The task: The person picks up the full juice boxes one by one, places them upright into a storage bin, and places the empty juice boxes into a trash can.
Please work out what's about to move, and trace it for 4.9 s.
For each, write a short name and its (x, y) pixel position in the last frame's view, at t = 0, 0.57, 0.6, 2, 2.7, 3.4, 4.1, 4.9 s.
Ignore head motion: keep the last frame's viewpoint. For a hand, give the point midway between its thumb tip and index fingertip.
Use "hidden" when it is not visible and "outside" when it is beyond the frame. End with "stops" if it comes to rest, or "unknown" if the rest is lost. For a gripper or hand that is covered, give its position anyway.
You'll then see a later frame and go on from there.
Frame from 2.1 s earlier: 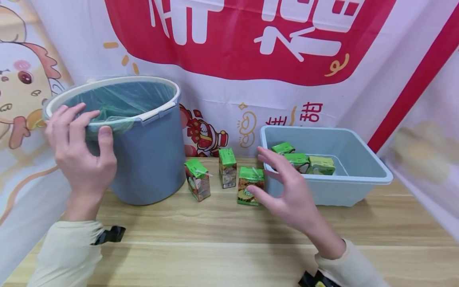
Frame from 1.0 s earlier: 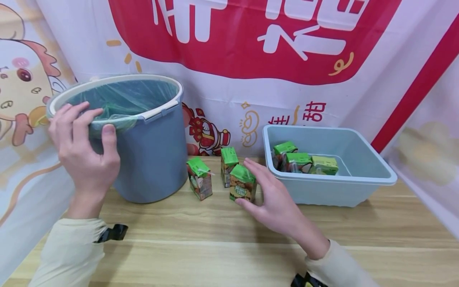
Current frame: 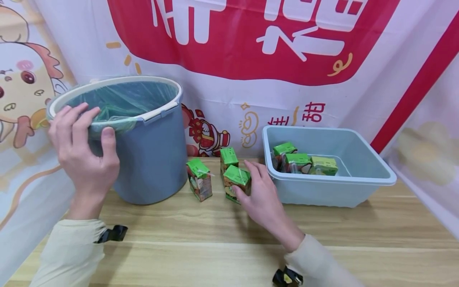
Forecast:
green pineapple juice box: (236, 185) (230, 187) (230, 187) (208, 128) (189, 85) (164, 78) (150, 91) (153, 98)
right hand: (235, 174) (229, 172) (229, 172) (216, 113) (207, 77) (181, 74) (159, 86) (158, 93)

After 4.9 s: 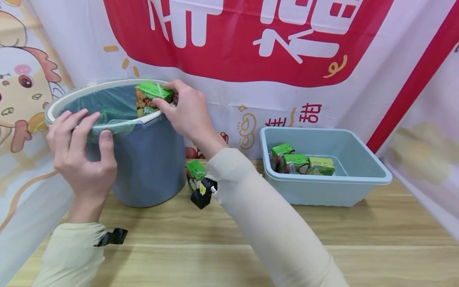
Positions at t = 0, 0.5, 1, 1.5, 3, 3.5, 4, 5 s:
green pineapple juice box: (222, 171) (222, 171) (222, 171) (222, 171) (225, 168) (225, 169) (224, 171) (213, 140)
right hand: (156, 96) (155, 97) (155, 99) (164, 97) (218, 151) (222, 156) (222, 157) (213, 126)

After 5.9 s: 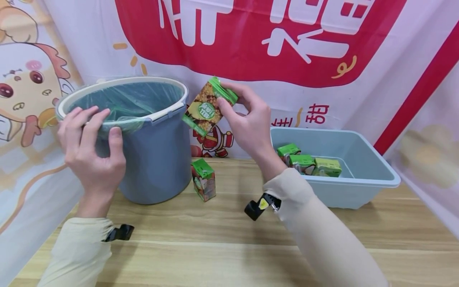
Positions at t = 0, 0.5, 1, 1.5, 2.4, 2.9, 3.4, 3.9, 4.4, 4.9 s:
green pineapple juice box: (209, 108) (208, 92) (192, 75) (168, 81) (156, 96) (159, 100) (161, 102) hidden hidden hidden
right hand: (216, 92) (218, 76) (208, 64) (186, 73) (165, 91) (165, 95) (165, 96) (167, 97) (178, 99) (198, 133)

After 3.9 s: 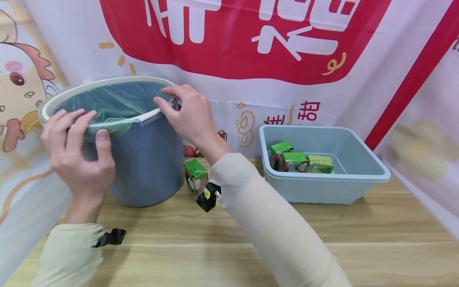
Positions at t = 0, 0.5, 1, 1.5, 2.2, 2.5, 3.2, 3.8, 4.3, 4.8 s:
green and red juice box: (195, 177) (195, 177) (195, 177) (195, 179) (197, 181) (199, 183) (202, 166) (201, 145) (193, 132) (190, 114)
right hand: (156, 96) (167, 99) (190, 133) (183, 162) (190, 171) (192, 171) (199, 153) (199, 131) (195, 118) (199, 97)

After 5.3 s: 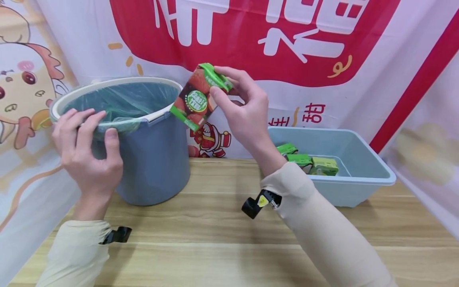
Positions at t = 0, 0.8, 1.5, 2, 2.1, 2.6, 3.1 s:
green and red juice box: (199, 97) (175, 76) (165, 85) (150, 95) (150, 96) (152, 102) (151, 103)
right hand: (211, 79) (191, 60) (177, 79) (158, 92) (156, 93) (153, 97) (153, 98)

